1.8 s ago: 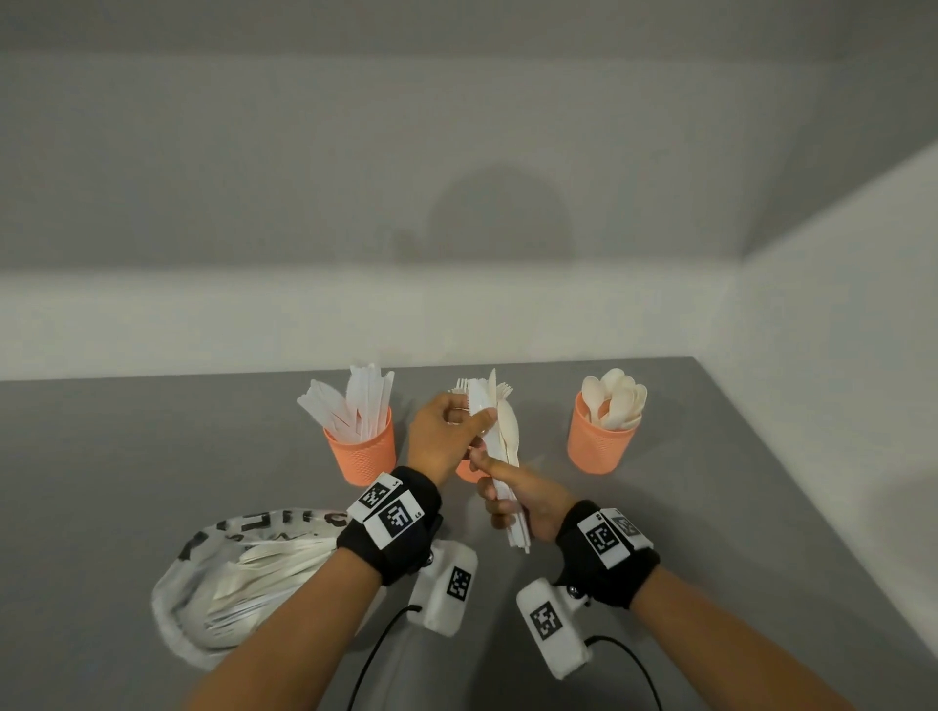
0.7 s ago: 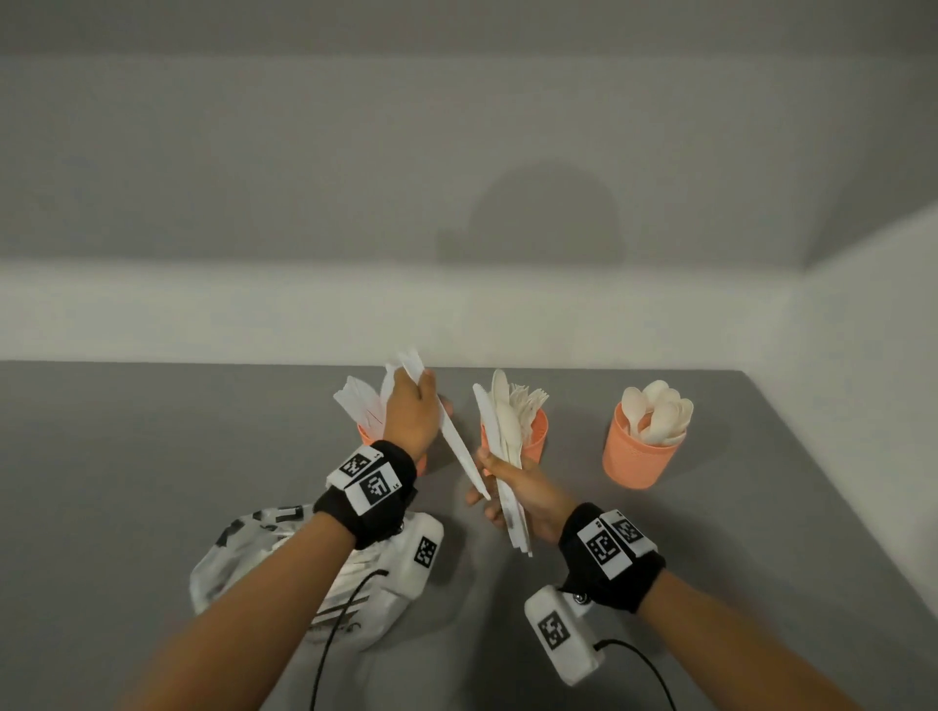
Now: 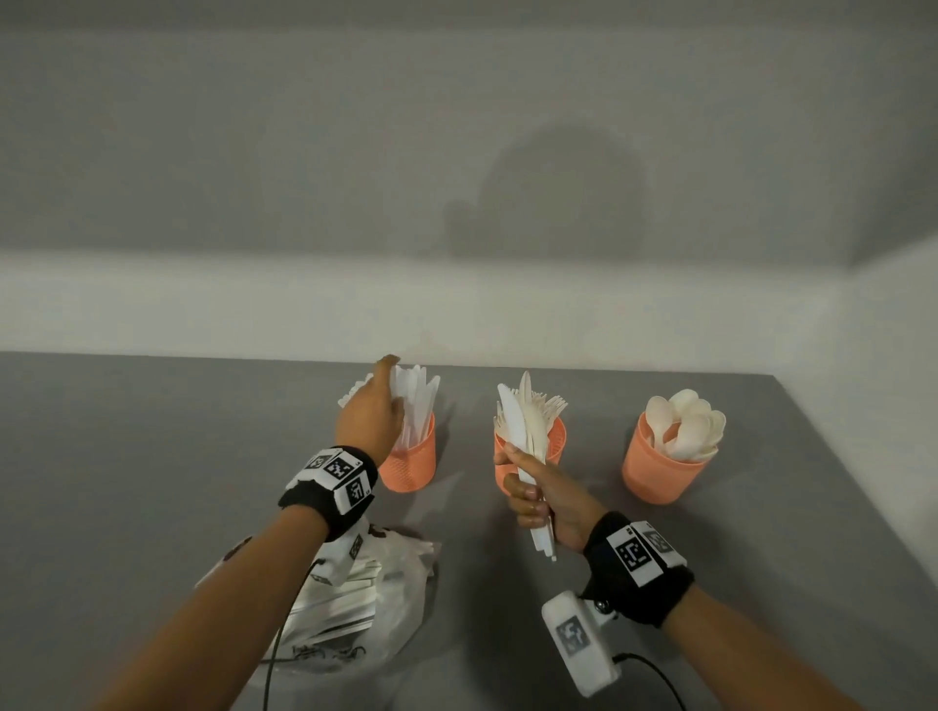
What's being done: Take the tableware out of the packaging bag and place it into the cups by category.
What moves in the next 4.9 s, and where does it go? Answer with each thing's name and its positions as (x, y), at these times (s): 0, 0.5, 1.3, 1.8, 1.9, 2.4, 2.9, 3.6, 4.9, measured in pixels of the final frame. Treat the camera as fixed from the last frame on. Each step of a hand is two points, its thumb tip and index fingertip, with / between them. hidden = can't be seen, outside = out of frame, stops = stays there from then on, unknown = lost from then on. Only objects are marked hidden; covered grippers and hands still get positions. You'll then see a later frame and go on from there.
white plastic bag with black lettering: (340, 601) (340, 601) (340, 601) (340, 601) (340, 601) (340, 601) (340, 601) (340, 601) (325, 641)
small bunch of white plastic cutlery: (532, 469) (532, 470) (536, 474) (541, 466) (540, 464) (529, 474) (542, 494) (552, 491) (678, 412)
white plastic knife: hidden (520, 458) (379, 357) hidden hidden hidden hidden hidden hidden
left hand: (391, 397)/(390, 363) (471, 384)/(467, 382) (368, 315)/(369, 286) (390, 422)/(389, 396) (413, 393)/(404, 367) (494, 411)/(493, 393) (525, 444)/(538, 431) (441, 472)/(441, 466) (360, 536)/(365, 530)
right hand: (506, 443)/(497, 463) (511, 438)/(482, 451) (504, 456)/(485, 462) (522, 436)/(495, 439) (523, 435)/(495, 437) (516, 429)/(481, 456) (530, 444)/(481, 512) (542, 470)/(530, 466) (663, 411)/(667, 375)

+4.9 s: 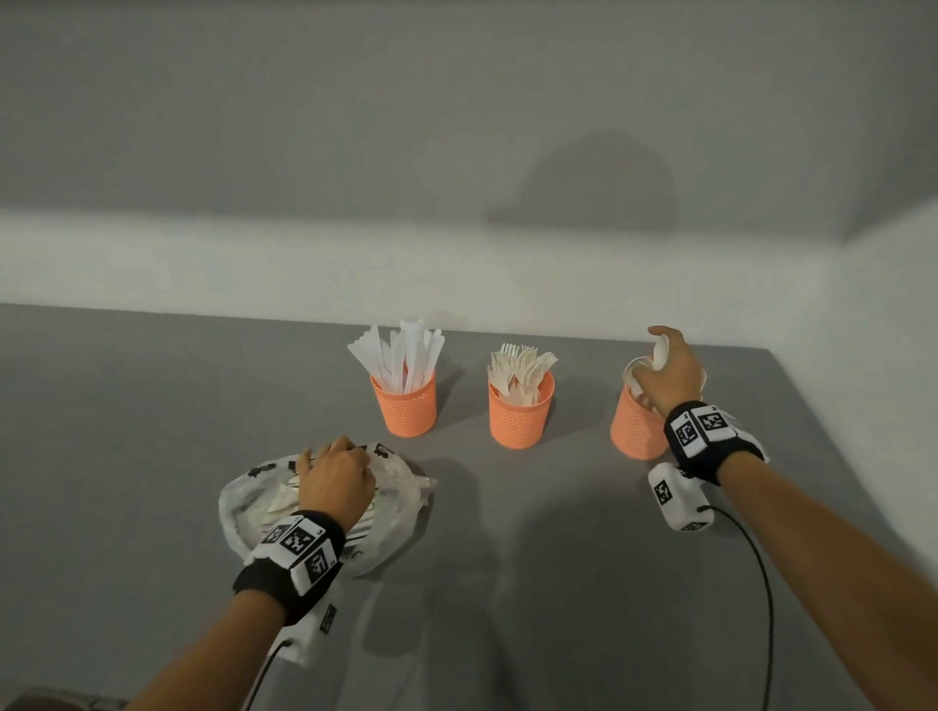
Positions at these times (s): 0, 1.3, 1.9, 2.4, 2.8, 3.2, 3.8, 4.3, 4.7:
white plastic bag with black lettering: (325, 509) (292, 555) (313, 520) (293, 499) (298, 495) (303, 494) (297, 493) (303, 506) (307, 499)
large bunch of white plastic cutlery: hidden hidden hidden hidden hidden (309, 488) (304, 487) (303, 484) (360, 421)
left hand: (363, 461)/(368, 460) (305, 471)/(315, 462) (278, 523)/(308, 463) (249, 493)/(292, 451) (253, 491)/(294, 451) (255, 491)/(289, 449) (238, 486)/(267, 451) (260, 491)/(290, 465) (271, 432)/(279, 411)
right hand: (644, 365)/(651, 333) (354, 479)/(347, 479) (363, 531)/(354, 460) (336, 504)/(339, 464) (335, 515)/(342, 474) (343, 507)/(322, 476) (321, 505)/(328, 473) (304, 509)/(306, 487) (331, 412)/(334, 402)

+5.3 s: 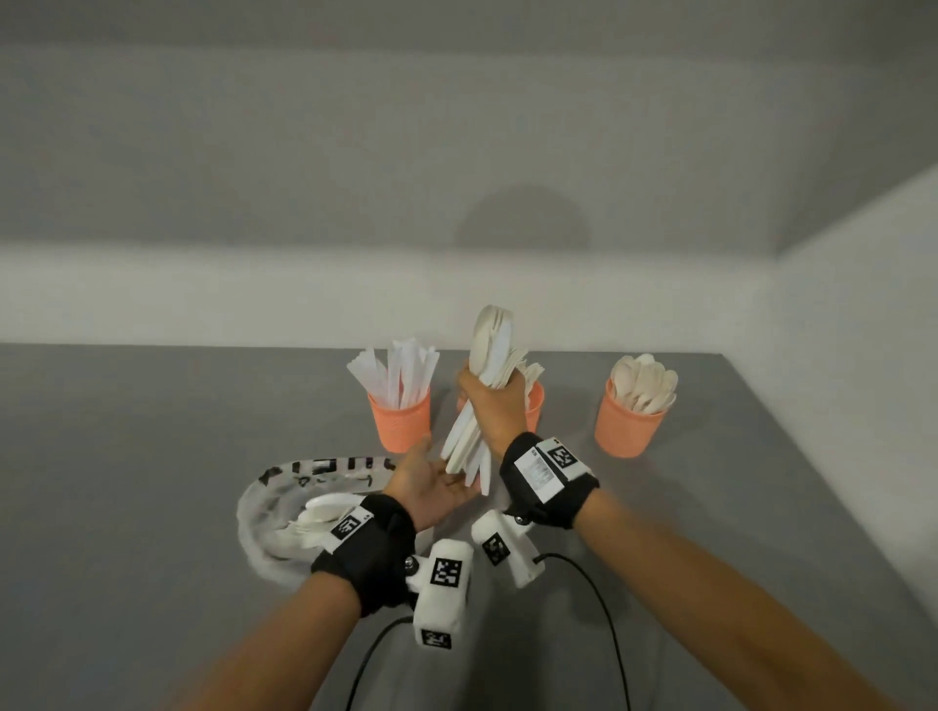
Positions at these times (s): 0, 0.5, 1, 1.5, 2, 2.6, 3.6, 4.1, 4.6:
large bunch of white plastic cutlery: (482, 399) (537, 393) (551, 408) (520, 424) (515, 421) (545, 433) (547, 438) (554, 439) (545, 420)
few white plastic knives: hidden hidden hidden hidden hidden (509, 403) (464, 393) (450, 391) (377, 329)
left hand: (436, 432)/(483, 448) (502, 425)/(537, 429) (532, 411)/(543, 423) (530, 403)/(542, 409) (545, 400)/(534, 404) (506, 370)/(506, 377) (479, 348)/(481, 352) (442, 348)/(453, 356) (381, 293)/(392, 332)
right hand: (460, 378)/(462, 374) (515, 376)/(527, 365) (524, 406)/(523, 397) (504, 455)/(494, 429) (496, 443)/(492, 427) (518, 424)/(515, 442) (520, 431)/(518, 444) (528, 429)/(527, 440) (520, 407)/(530, 430)

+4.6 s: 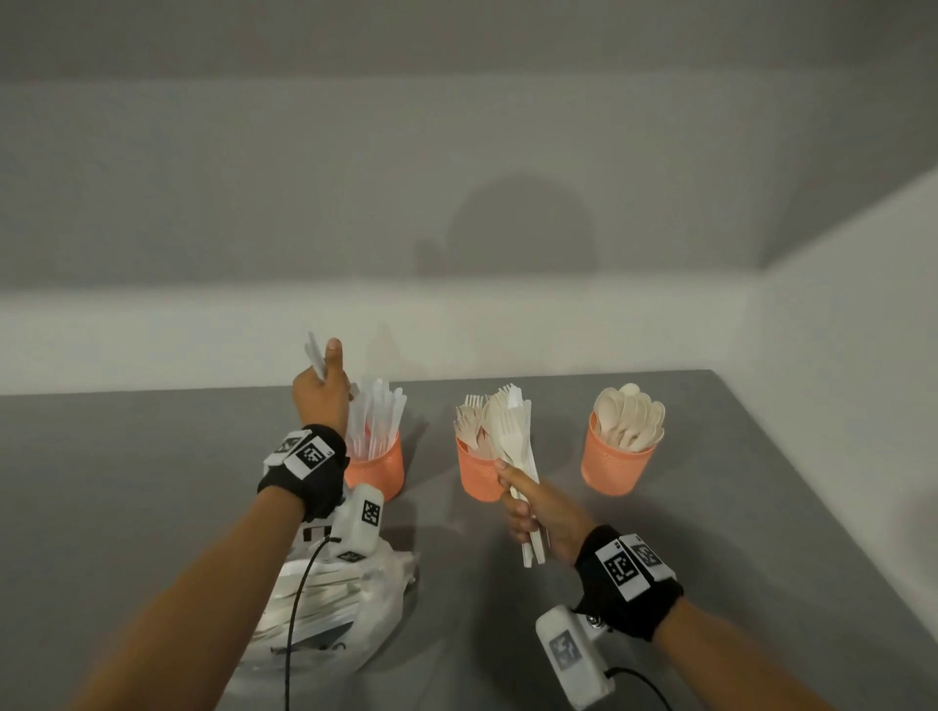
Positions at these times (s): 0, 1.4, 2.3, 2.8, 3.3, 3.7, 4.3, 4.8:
large bunch of white plastic cutlery: (520, 474) (500, 478) (511, 492) (509, 497) (531, 497) (527, 493) (528, 486) (511, 462)
pair of white plastic knives: hidden hidden (449, 479) (452, 457) (451, 481) (460, 490) (387, 448) (328, 382)
left hand: (333, 340)/(347, 383) (518, 420)/(506, 438) (495, 428)/(497, 445) (471, 425)/(464, 422) (491, 442)/(491, 448) (489, 460)/(494, 469) (374, 413)/(386, 416) (334, 350)/(346, 385)
right hand: (493, 460)/(504, 487) (475, 482)/(484, 500) (487, 463)/(489, 492) (473, 498)/(467, 494) (511, 502)/(490, 483) (498, 482)/(477, 499) (497, 492)/(484, 485) (490, 433)/(472, 458)

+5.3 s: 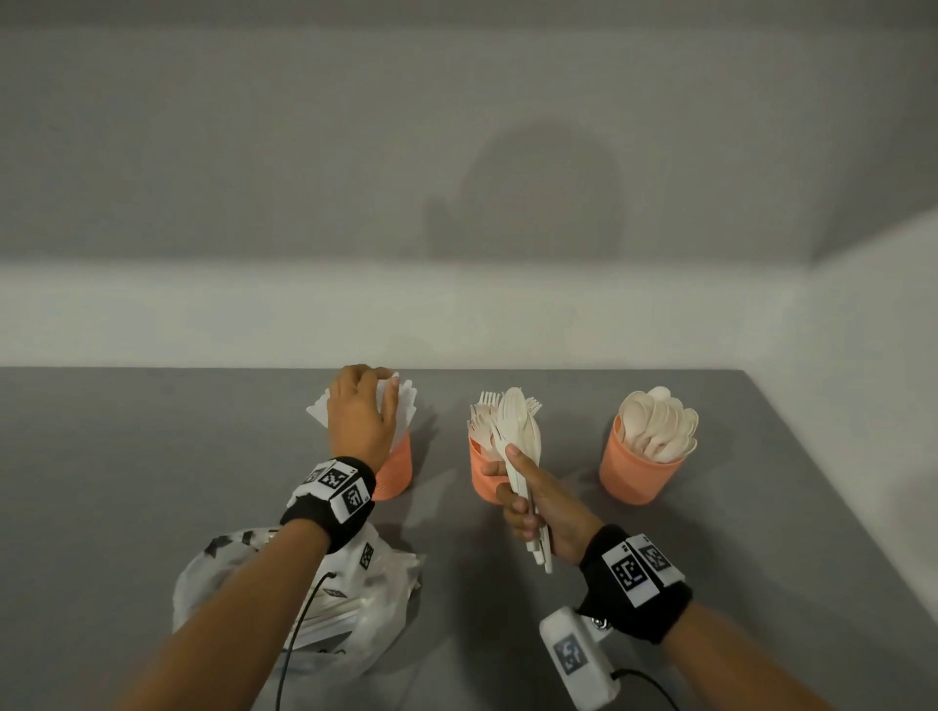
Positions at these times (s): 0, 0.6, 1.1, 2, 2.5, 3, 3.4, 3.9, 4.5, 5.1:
large bunch of white plastic cutlery: (526, 478) (540, 476) (573, 503) (567, 521) (573, 531) (571, 518) (556, 512) (563, 512) (571, 518) (561, 495)
bunch of white plastic forks: hidden hidden (450, 431) (464, 490) (493, 499) (476, 491) (481, 484) (471, 482) (481, 491) (500, 499)
left hand: (392, 380)/(388, 377) (495, 404)/(479, 412) (468, 413)/(482, 419) (479, 452)/(484, 465) (531, 475)/(529, 503) (522, 437)/(512, 473) (524, 437)/(512, 472) (497, 421)/(507, 449) (523, 435)/(520, 470) (522, 471)/(536, 476)
right hand: (507, 443)/(482, 469) (510, 448)/(487, 464) (542, 474)/(514, 476) (536, 508)/(515, 501) (535, 528)/(516, 524) (535, 496)/(527, 495) (530, 479)/(531, 488) (540, 477)/(534, 504) (548, 470)/(530, 483) (551, 475)/(547, 484)

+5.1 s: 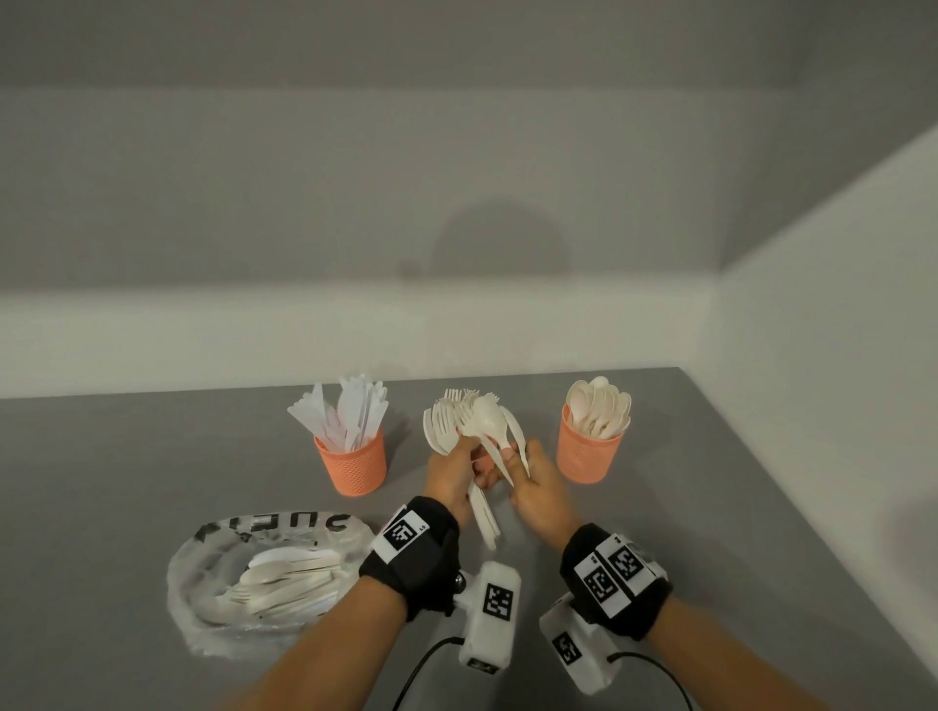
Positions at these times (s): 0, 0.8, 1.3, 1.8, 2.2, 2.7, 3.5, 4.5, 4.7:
large bunch of white plastic cutlery: (513, 462) (555, 490) (578, 490) (624, 379) (609, 386) (592, 400) hidden hidden hidden
bunch of white plastic forks: (462, 469) (487, 456) (517, 449) (421, 377) (442, 389) (472, 408) hidden hidden hidden
left hand: (479, 445)/(491, 446) (520, 432)/(518, 445) (563, 436)/(543, 449) (436, 342)/(449, 376) (459, 358)/(463, 379) (480, 394)/(484, 375) (501, 404)/(466, 376) (242, 537)/(237, 551) (204, 590)/(232, 559)
right hand: (503, 445)/(501, 455) (518, 469)/(520, 470) (555, 467)/(538, 463) (627, 366)/(619, 352) (612, 378)/(605, 368) (595, 411)/(574, 394) (573, 399)/(582, 374) (290, 575)/(301, 579) (263, 609)/(284, 564)

